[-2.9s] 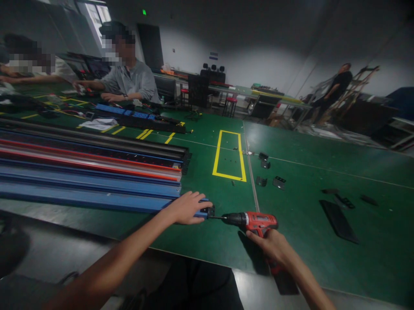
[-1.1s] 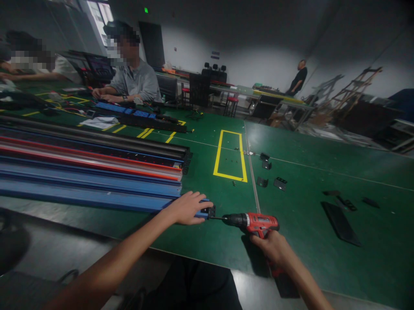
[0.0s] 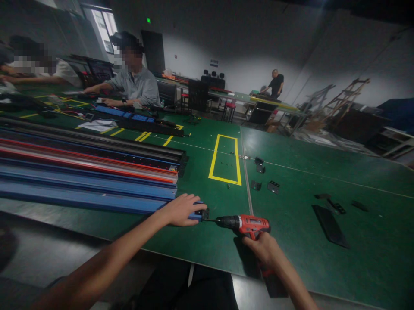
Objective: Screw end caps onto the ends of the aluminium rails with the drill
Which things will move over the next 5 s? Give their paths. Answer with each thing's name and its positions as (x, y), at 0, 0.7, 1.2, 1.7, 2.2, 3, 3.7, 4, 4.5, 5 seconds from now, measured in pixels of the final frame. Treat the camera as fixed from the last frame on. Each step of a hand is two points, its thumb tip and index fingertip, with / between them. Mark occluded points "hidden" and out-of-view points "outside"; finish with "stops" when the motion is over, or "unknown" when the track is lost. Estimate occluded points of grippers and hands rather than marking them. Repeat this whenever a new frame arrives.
left hand: (197, 221)/(206, 209) (196, 222)/(203, 215) (197, 224)/(204, 216) (190, 220)/(191, 201) stops

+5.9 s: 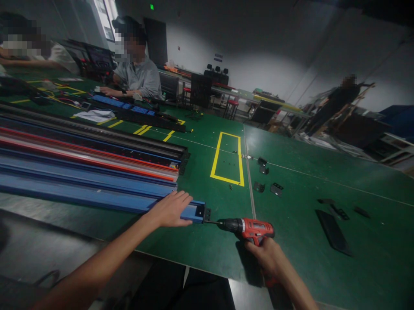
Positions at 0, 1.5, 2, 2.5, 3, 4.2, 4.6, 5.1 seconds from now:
left hand: (190, 221)/(190, 204) (190, 221)/(204, 211) (190, 222)/(204, 211) (190, 221)/(204, 211) (189, 222)/(204, 211) (191, 222)/(204, 204) stops

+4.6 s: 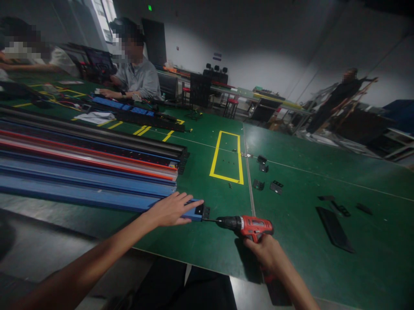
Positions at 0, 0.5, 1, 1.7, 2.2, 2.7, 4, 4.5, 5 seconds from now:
left hand: (191, 219)/(202, 201) (191, 219)/(202, 201) (190, 219)/(203, 201) (189, 264)/(205, 238) unknown

